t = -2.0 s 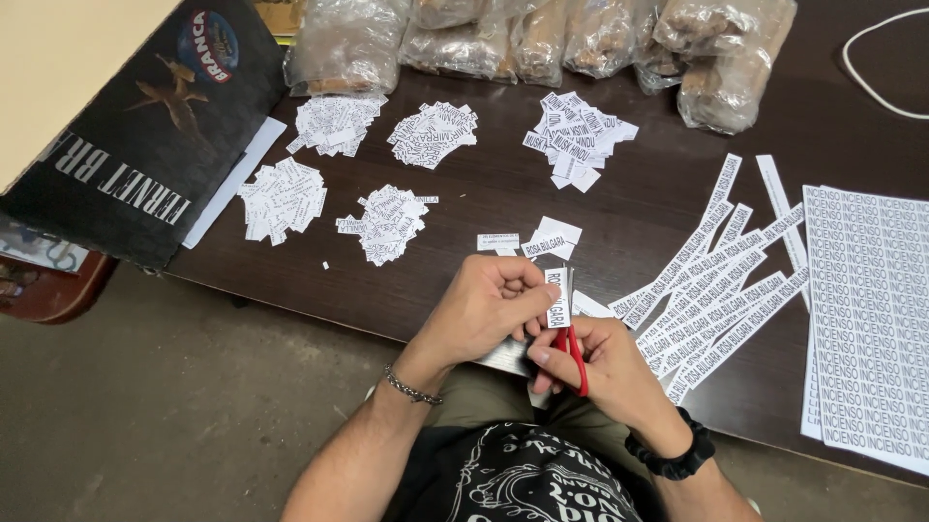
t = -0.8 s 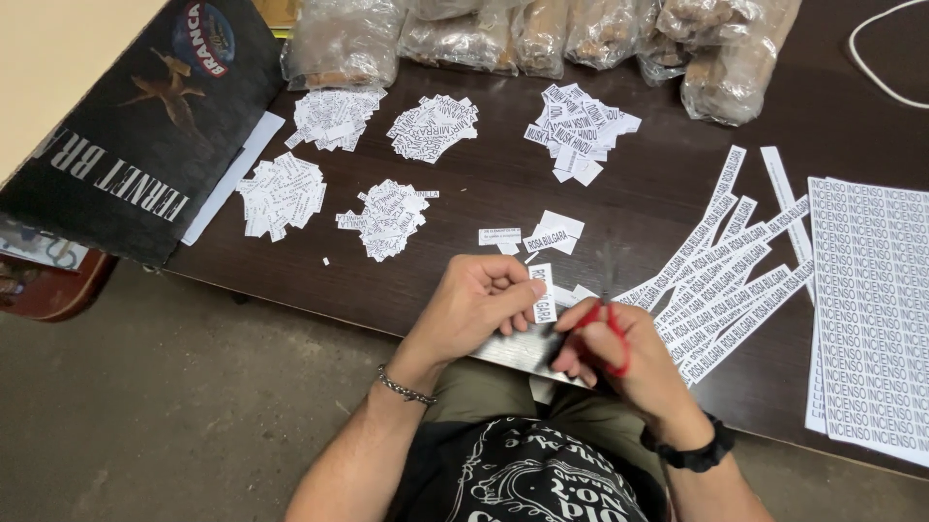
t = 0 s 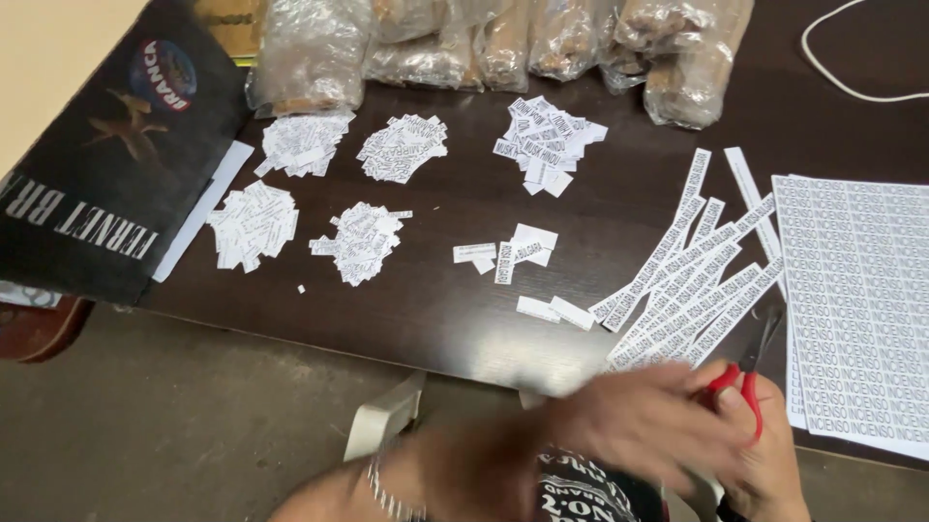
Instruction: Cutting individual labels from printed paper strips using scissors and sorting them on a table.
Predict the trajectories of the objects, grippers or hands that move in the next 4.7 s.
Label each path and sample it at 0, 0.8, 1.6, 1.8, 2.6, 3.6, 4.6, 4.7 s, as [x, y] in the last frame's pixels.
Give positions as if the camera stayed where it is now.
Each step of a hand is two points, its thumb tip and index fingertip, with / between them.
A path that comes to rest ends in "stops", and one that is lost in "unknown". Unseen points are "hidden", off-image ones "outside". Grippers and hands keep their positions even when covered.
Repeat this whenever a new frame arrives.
red-handled scissors: [746, 374] [803, 374] [799, 378] [789, 375] [740, 314] [547, 342] [595, 287] [595, 288]
Rosa Bulgara paper strip: [660, 258] [660, 258] [660, 258] [656, 259] [577, 323] [480, 279] [465, 295] [468, 297]
left hand: [588, 411]/[610, 378] outside/[894, 465] [612, 331]/[627, 303] [616, 317]/[628, 317] [473, 349]/[472, 349] [510, 272]/[521, 279] [513, 294]/[522, 280] [516, 298]/[523, 284]
right hand: [722, 383]/[689, 388] [782, 389]/[736, 384] [769, 385]/[732, 379] [744, 377]/[721, 376] [668, 308]/[692, 294] [506, 366]/[504, 347] [541, 301]/[552, 270] [541, 300]/[553, 270]

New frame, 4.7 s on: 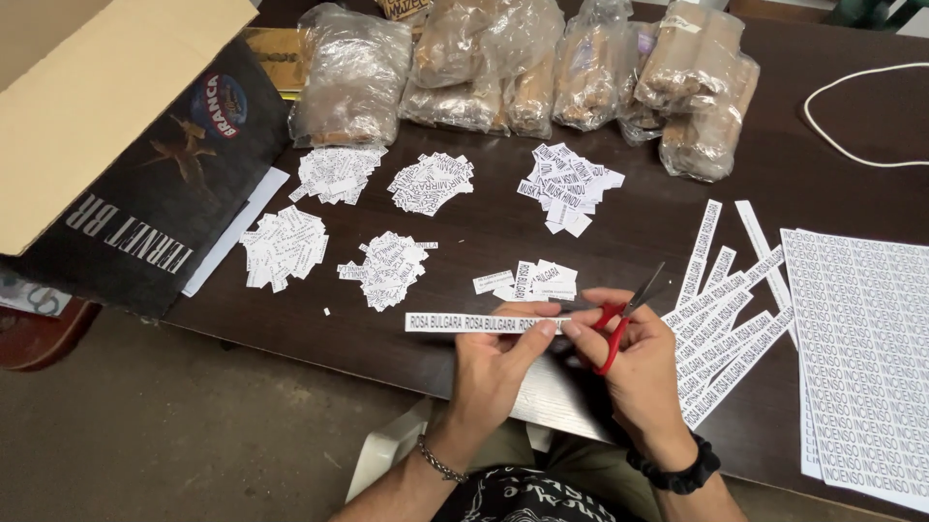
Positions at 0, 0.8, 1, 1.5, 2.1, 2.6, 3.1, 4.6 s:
red-handled scissors: [621, 319] [557, 365] [557, 367] [562, 365] [609, 340] [553, 366] [554, 365] [845, 440]
Rosa Bulgara paper strip: [489, 323] [523, 315] [523, 318] [494, 318] [514, 298] [552, 319] [548, 320] hidden
left hand: [548, 323]/[555, 311] [528, 311]/[546, 326] [530, 316]/[547, 327] [529, 314]/[544, 324] [493, 301]/[492, 326] [527, 324]/[531, 346] [525, 325]/[526, 350] [563, 332]/[530, 264]
right hand: [568, 328]/[580, 299] [519, 384]/[519, 375] [519, 383]/[517, 378] [534, 364]/[529, 363] [565, 349]/[564, 324] [520, 389]/[511, 373] [519, 383]/[514, 375] [896, 482]/[787, 465]

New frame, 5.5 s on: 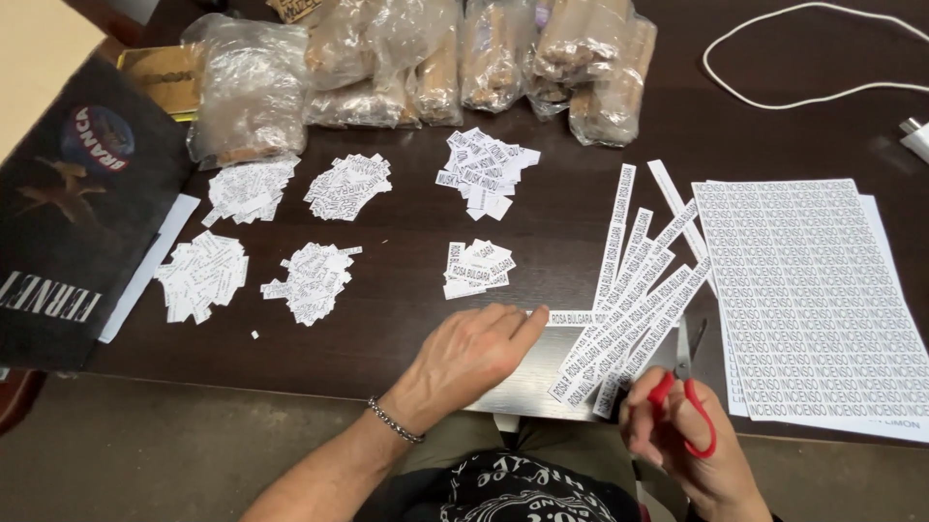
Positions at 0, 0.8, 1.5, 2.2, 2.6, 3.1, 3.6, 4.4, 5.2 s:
red-handled scissors: [682, 384] [638, 313] [536, 326] [546, 339] [550, 318] [488, 372] [475, 359] [472, 360] [549, 300]
Rosa Bulgara paper strip: [584, 318] [490, 292] [427, 345] [399, 366] [431, 342] [388, 302] [410, 323] [406, 323] [414, 318]
left hand: [502, 321]/[535, 309] [389, 313]/[388, 314] [377, 400]/[397, 385] [283, 342]/[254, 371] [422, 414]/[445, 388] [406, 300]/[430, 303] [428, 316]/[458, 336] [426, 316]/[458, 331] [411, 322]/[426, 310]
right hand: [674, 391]/[628, 406] [594, 324]/[590, 290] [487, 355]/[486, 335] [493, 387]/[498, 365] [497, 368]/[497, 334] [461, 419]/[457, 378] [443, 397]/[450, 386] [439, 393]/[444, 388] [501, 314]/[509, 291]

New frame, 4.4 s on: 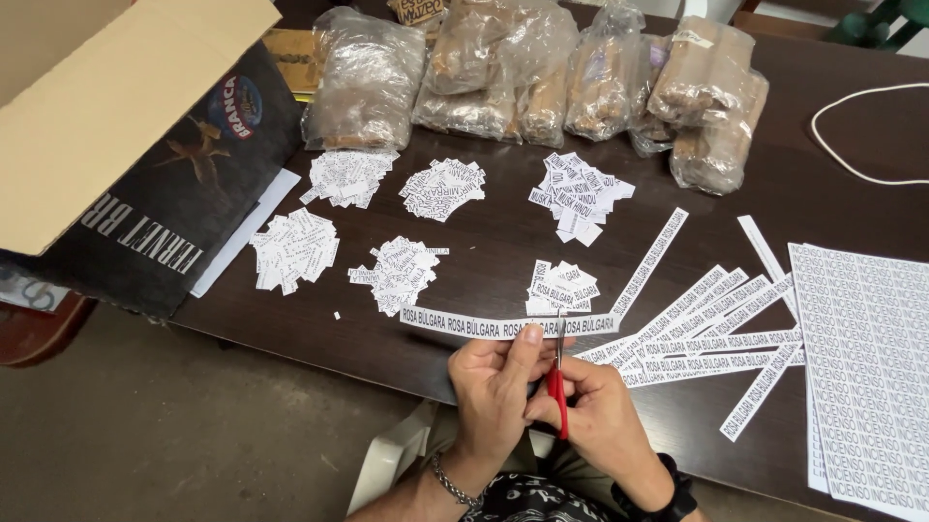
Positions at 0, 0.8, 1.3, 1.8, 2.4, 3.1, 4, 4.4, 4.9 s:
red-handled scissors: [557, 377] [647, 332] [561, 375] [558, 374] [633, 325] [561, 375] [605, 363] [791, 374] [805, 397]
Rosa Bulgara paper strip: [508, 329] [508, 325] [530, 324] [529, 326] [531, 333] [559, 330] [514, 311] hidden hidden
left hand: [535, 325]/[557, 346] [518, 329]/[529, 320] [542, 327]/[553, 347] [542, 328]/[556, 358] [551, 343]/[557, 324] [542, 326]/[531, 363] [517, 311]/[512, 325] [577, 352]/[533, 376] [607, 330]/[627, 325]
right hand: [521, 403]/[524, 399] [594, 337]/[603, 315] [524, 402]/[524, 386] [520, 399]/[523, 394] [579, 337]/[589, 312] [525, 399]/[522, 381] [592, 356]/[558, 363] [829, 398]/[721, 378] [813, 420]/[731, 393]

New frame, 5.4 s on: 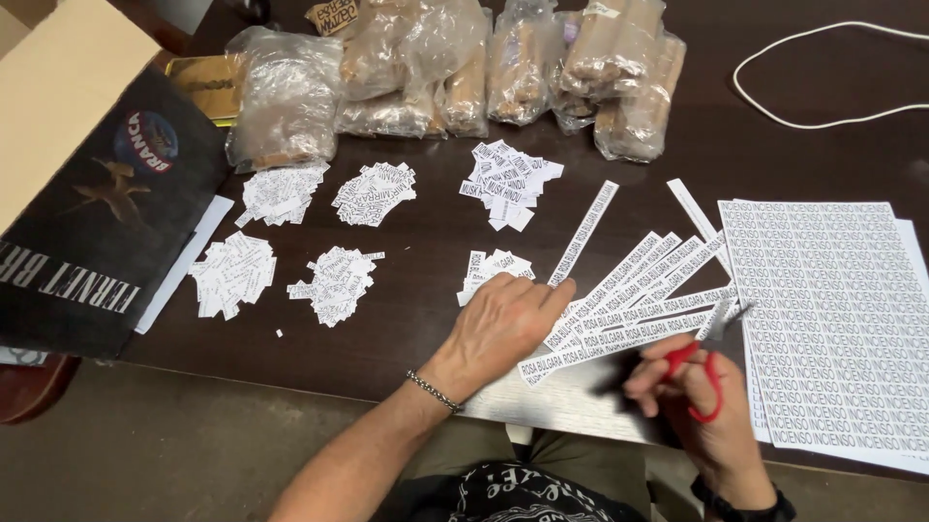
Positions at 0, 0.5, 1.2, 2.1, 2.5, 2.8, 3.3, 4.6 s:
red-handled scissors: [697, 360] [606, 333] [586, 323] [500, 359] [498, 353] [503, 332] [560, 294] [520, 336]
Rosa Bulgara paper strip: [582, 236] [571, 334] [496, 331] [452, 314] [451, 309] [418, 304] [447, 319] [428, 315]
left hand: [527, 297]/[567, 281] [487, 406]/[496, 397] [504, 395]/[497, 368] [462, 315]/[481, 321] [461, 309]/[480, 316] [457, 296]/[477, 307] [445, 313]/[456, 301] [450, 299]/[463, 296]
right hand: [685, 365]/[642, 356] [556, 338]/[551, 316] [534, 320]/[555, 342] [463, 386]/[460, 363] [459, 376]/[457, 357] [473, 351]/[469, 353] [515, 307]/[523, 280] [487, 337]/[484, 337]

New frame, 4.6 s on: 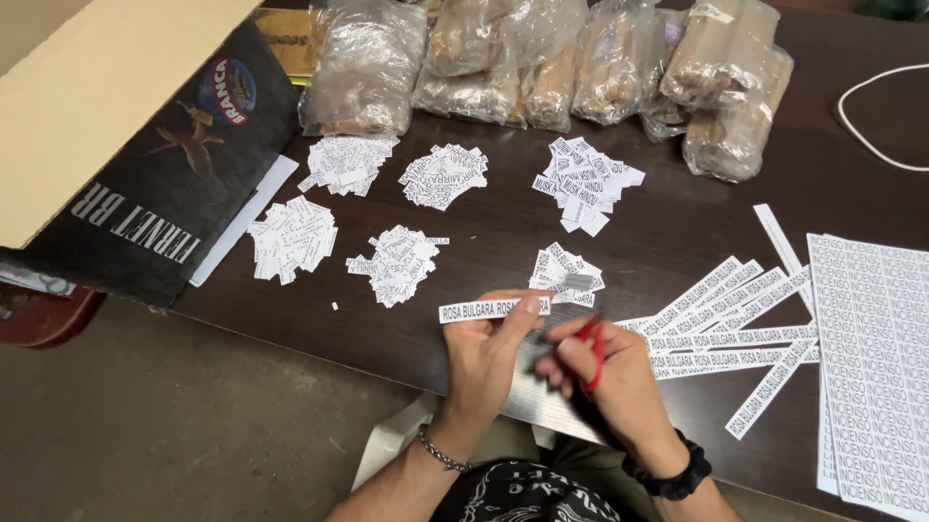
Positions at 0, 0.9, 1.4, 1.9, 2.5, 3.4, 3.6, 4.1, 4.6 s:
red-handled scissors: [592, 345] [566, 363] [566, 365] [616, 353] [814, 431] [774, 434] [702, 413] [679, 390] [715, 390]
Rosa Bulgara paper strip: [495, 309] [562, 313] [564, 317] [525, 295] hidden hidden hidden hidden hidden
Rosa Bulgara paper strip: [707, 339] [707, 339] [707, 339] [707, 339] [707, 339] [728, 347] [736, 351] [607, 363] [537, 358]
left hand: [537, 299]/[547, 297] [544, 319]/[554, 324] [545, 322]/[551, 341] [535, 300]/[537, 316] [572, 336]/[587, 313] [579, 333]/[602, 331] [582, 324]/[606, 321] [534, 385]/[541, 376] [531, 413]/[505, 410]
right hand: [557, 341]/[551, 340] [527, 385]/[528, 378] [525, 385]/[524, 377] [609, 355]/[571, 384] [859, 465]/[743, 441] [792, 449]/[704, 438] [675, 422]/[636, 400] [646, 395]/[629, 335] [684, 394]/[666, 328]

